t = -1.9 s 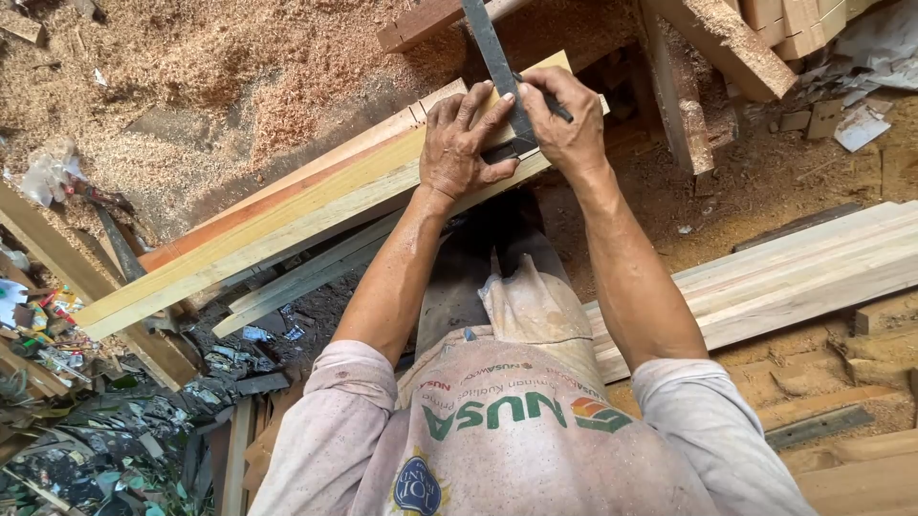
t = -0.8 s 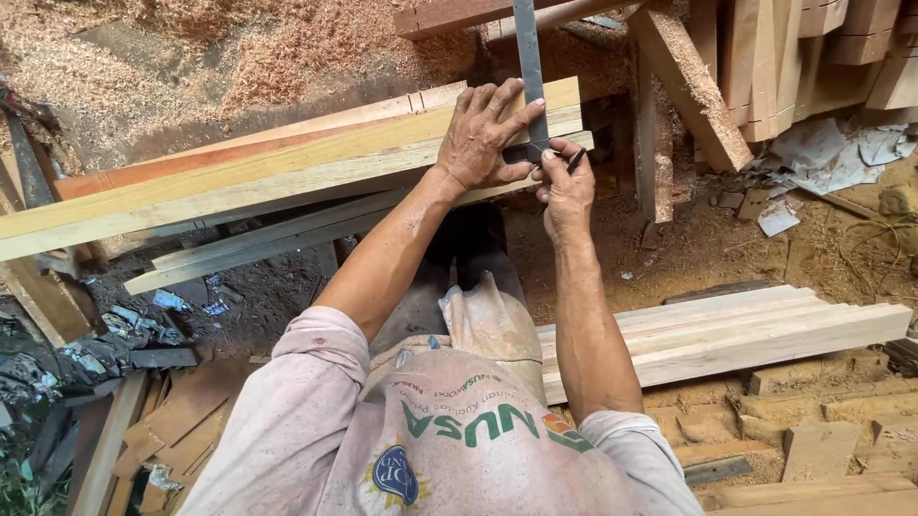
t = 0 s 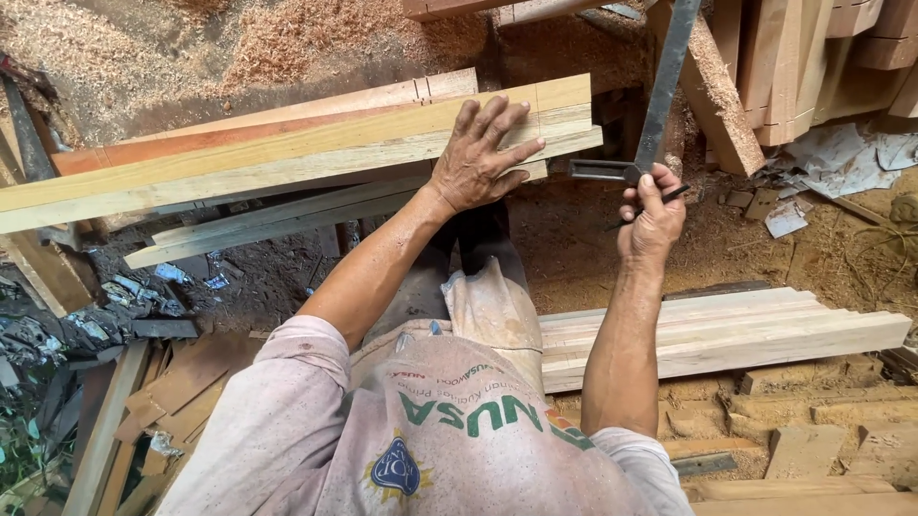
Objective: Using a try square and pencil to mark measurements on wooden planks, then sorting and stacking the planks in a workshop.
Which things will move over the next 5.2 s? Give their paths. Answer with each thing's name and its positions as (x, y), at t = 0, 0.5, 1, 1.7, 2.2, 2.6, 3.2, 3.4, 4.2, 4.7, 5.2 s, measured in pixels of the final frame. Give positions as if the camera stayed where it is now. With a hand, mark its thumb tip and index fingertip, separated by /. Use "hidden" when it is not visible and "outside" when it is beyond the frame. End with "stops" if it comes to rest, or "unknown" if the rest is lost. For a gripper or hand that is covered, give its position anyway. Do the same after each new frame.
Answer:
metal try square: (660, 103) (603, 91) (614, 98) (579, 93) (563, 80) stops
dark pencil: (663, 201) (629, 176) (634, 185) (613, 171) (600, 159) (600, 157) (602, 159) (603, 159) (622, 113) (607, 109) (607, 115)
pair of yellowish wooden planks: (294, 158) (296, 157) (305, 154) stops
left hand: (531, 170)/(544, 142) (545, 151)/(537, 126) (541, 129)/(535, 134) (547, 118)/(519, 50) (544, 162)/(561, 92) (541, 160)/(566, 95) (543, 161)/(567, 94) (544, 161)/(566, 95) (541, 167)/(565, 95) stops
right hand: (643, 178)/(653, 171) (606, 156)/(612, 147) (615, 163)/(621, 155) (588, 157)/(594, 148) (573, 144)/(579, 138) (572, 143)/(576, 137) (573, 144)/(578, 137) (573, 144)/(577, 138) (613, 95)/(607, 85) (597, 92)/(590, 83) (598, 98)/(588, 90)

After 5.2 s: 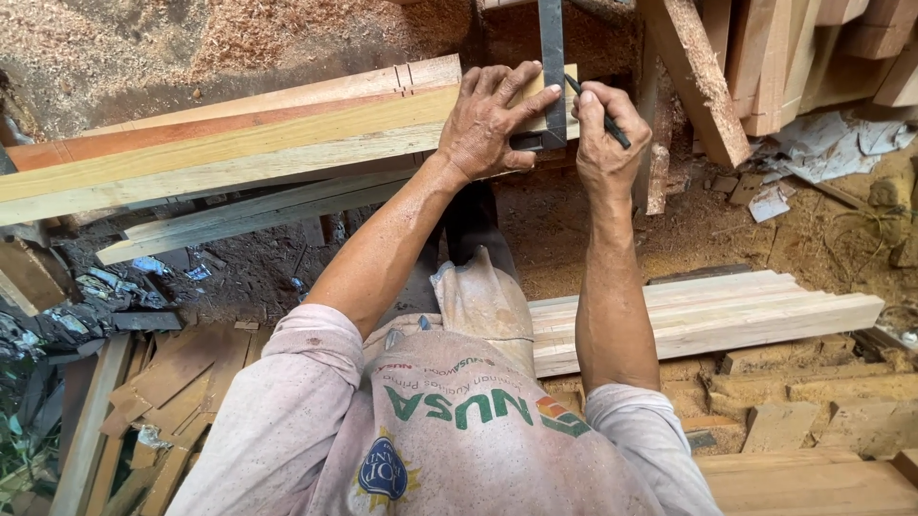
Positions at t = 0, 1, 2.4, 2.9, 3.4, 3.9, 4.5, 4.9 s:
metal try square: (554, 75) (554, 79) (548, 52) (551, 56) (551, 57) (555, 56) (470, 98) (450, 237)
dark pencil: (600, 113) (608, 156) (624, 126) (599, 123) (611, 113) (614, 155) (534, 191) hidden
pair of yellowish wooden planks: (287, 145) (287, 147) (299, 138) (285, 145) (281, 146) (282, 143) (239, 150) (239, 150)
left hand: (536, 164)/(558, 88) (538, 164)/(558, 90) (523, 163)/(555, 97) (538, 162)/(554, 88) (542, 162)/(553, 89) (540, 163)/(557, 89) (496, 196)/(481, 130) (423, 276)/(417, 251)
right hand: (590, 96)/(580, 87) (596, 139)/(585, 132) (600, 99)/(595, 87) (587, 107)/(576, 102) (598, 96)/(588, 92) (594, 134)/(585, 137) (513, 177)/(506, 168) (511, 250)/(505, 238)

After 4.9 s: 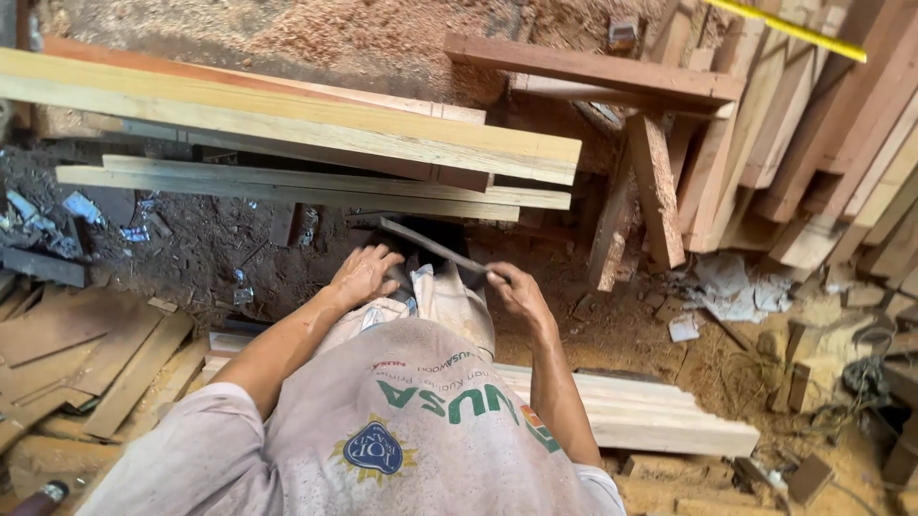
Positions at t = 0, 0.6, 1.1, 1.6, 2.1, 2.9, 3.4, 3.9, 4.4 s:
metal try square: (438, 249) hidden hidden (340, 270) (316, 172) (270, 30) (277, 30) stops
dark pencil: hidden hidden hidden hidden (363, 251) (509, 155) (503, 147) stops
pair of yellowish wooden planks: (287, 118) (287, 118) (287, 118) (287, 118) (287, 118) (272, 113) (269, 107) (269, 103) (266, 100)
left hand: (398, 282)/(400, 257) (451, 246)/(444, 237) (265, 488)/(308, 438) outside (335, 271)/(308, 238) (292, 72)/(287, 87) (297, 67)/(287, 80) stops

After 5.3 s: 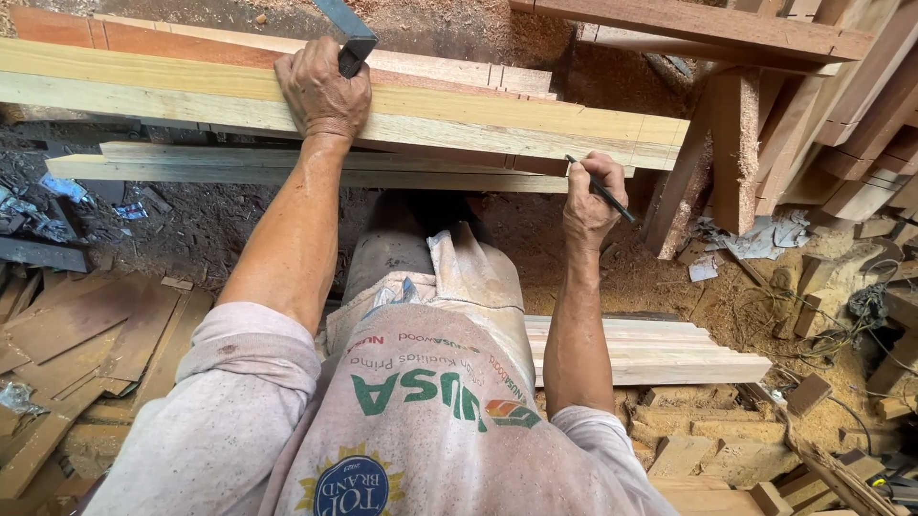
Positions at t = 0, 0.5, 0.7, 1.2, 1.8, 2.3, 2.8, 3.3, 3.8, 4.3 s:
metal try square: (341, 19) (342, 18) (341, 17) outside outside outside outside outside stops
dark pencil: (601, 189) (600, 187) (603, 186) (616, 155) (506, 213) hidden hidden hidden hidden (384, 258)
pair of yellowish wooden planks: (337, 105) (337, 103) (336, 102) (273, 105) (304, 139) (269, 128) (269, 128) (284, 130) (280, 125) (287, 110)
left hand: (354, 56)/(343, 63) (351, 54)/(344, 57) (352, 53)/(345, 59) (351, 44)/(345, 65) (381, 55)/(345, 60) outside outside (260, 143)/(244, 73) (262, 141)/(262, 68) (227, 117)/(213, 31)
right hand: (580, 166)/(581, 165) (576, 166)/(578, 167) (580, 162)/(583, 162) (592, 135)/(589, 139) (498, 224)/(499, 229) (435, 283)/(445, 278) (347, 339)/(344, 340) (398, 283)/(411, 292) (386, 227)/(394, 231) (376, 244)/(363, 245)

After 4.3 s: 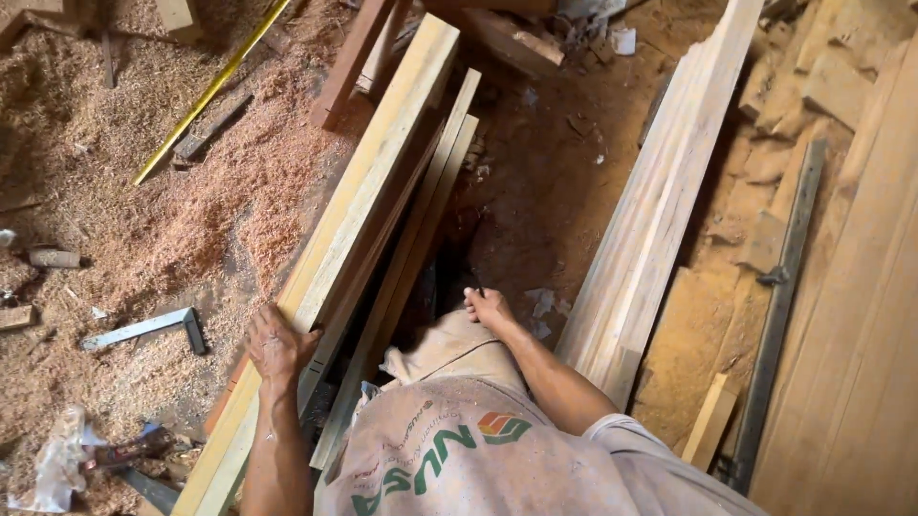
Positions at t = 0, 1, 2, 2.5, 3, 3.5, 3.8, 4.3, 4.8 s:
dark pencil: (479, 290) hidden hidden hidden (579, 246) (586, 247) (579, 235) (490, 285) (479, 283)
pair of yellowish wooden planks: (323, 265) (424, 259) (631, 141) (653, 85) (615, 139) stops
left hand: (325, 334)/(274, 311) (394, 386)/(361, 388) (555, 290)/(522, 268) (610, 170)/(586, 157) (562, 218)/(557, 212) (515, 250)/(500, 257) (473, 293)/(461, 301) (431, 369)/(424, 376) (412, 416)/(408, 421)
right hand: (465, 291)/(463, 303) (416, 286)/(386, 298) (602, 175)/(590, 189) (635, 140)/(624, 152) (575, 233)/(573, 250) (582, 246)/(579, 256) (567, 239)/(570, 245) (483, 291)/(485, 295) (472, 294)/(480, 293)

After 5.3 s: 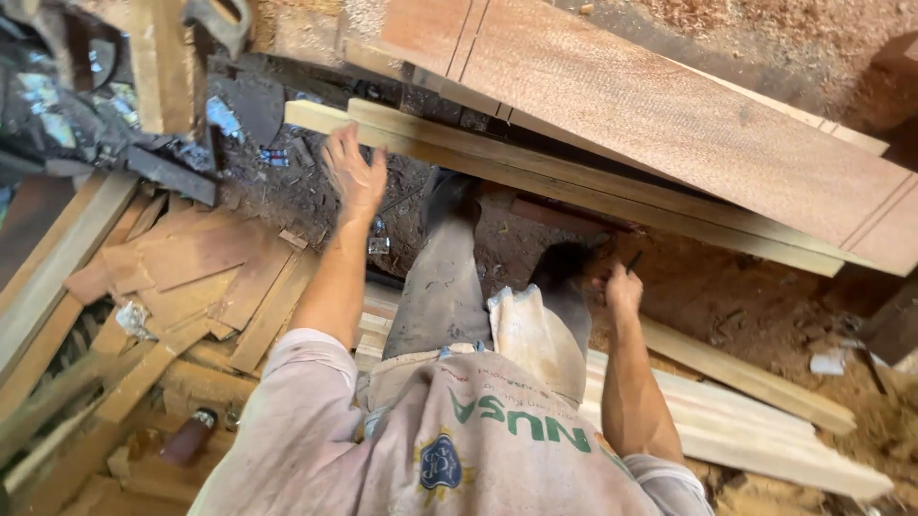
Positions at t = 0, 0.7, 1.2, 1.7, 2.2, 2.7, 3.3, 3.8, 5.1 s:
long pale wooden plank: (552, 186) (518, 194) (552, 202) (556, 273) (657, 360) (651, 371) (593, 297) (594, 261) (599, 198)
left hand: (380, 144)/(354, 124) (302, 104)/(299, 100) (301, 116)/(297, 110) (237, 188)/(261, 180) (260, 250)/(285, 252) (276, 282)/(306, 281) (266, 213)/(314, 222) (255, 152)/(262, 143) (234, 41)/(228, 74)
right hand: (606, 263)/(597, 271) (616, 220)/(598, 218) (641, 192)/(617, 209) (671, 329)/(645, 279) (769, 417)/(767, 416) (814, 450)/(815, 455) (813, 392)/(847, 389) (774, 352)/(812, 325) (763, 275)/(741, 212)

